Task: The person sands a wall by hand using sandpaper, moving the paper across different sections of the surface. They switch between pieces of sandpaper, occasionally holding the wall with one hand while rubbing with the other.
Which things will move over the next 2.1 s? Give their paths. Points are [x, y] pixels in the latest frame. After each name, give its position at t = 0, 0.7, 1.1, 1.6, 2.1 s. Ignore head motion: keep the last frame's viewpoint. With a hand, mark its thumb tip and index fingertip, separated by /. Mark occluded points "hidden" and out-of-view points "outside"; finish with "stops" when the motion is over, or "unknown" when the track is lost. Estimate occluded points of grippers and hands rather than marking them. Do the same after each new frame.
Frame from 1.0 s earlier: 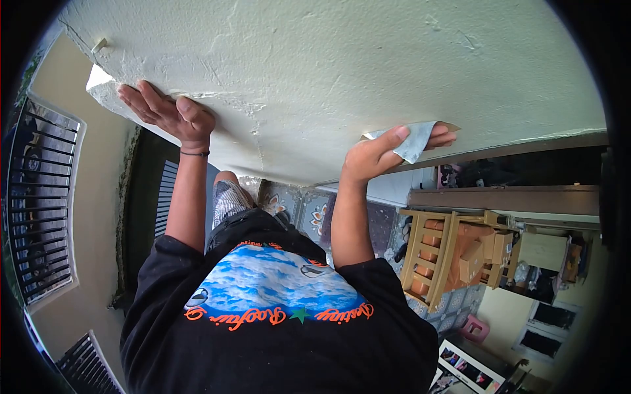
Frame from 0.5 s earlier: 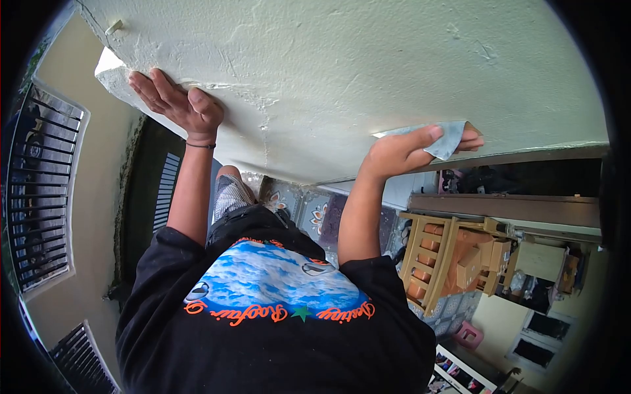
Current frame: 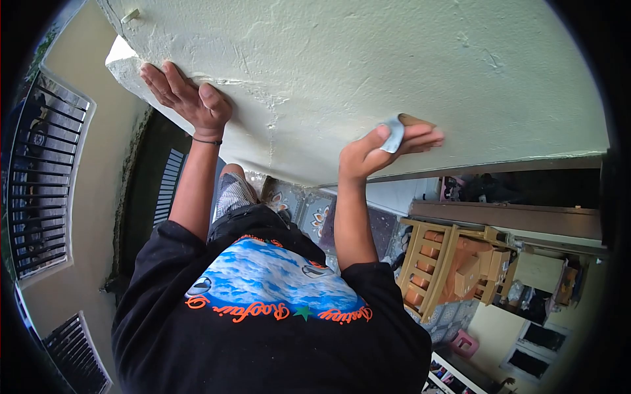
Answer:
folded blue-backed sandpaper sheet: [396, 132] [484, 136] [358, 137] [430, 122] [521, 152]
right hand: [384, 128]/[433, 127] [467, 130]/[487, 133] [333, 141]/[352, 126] [391, 126]/[441, 116] [508, 147]/[516, 149]

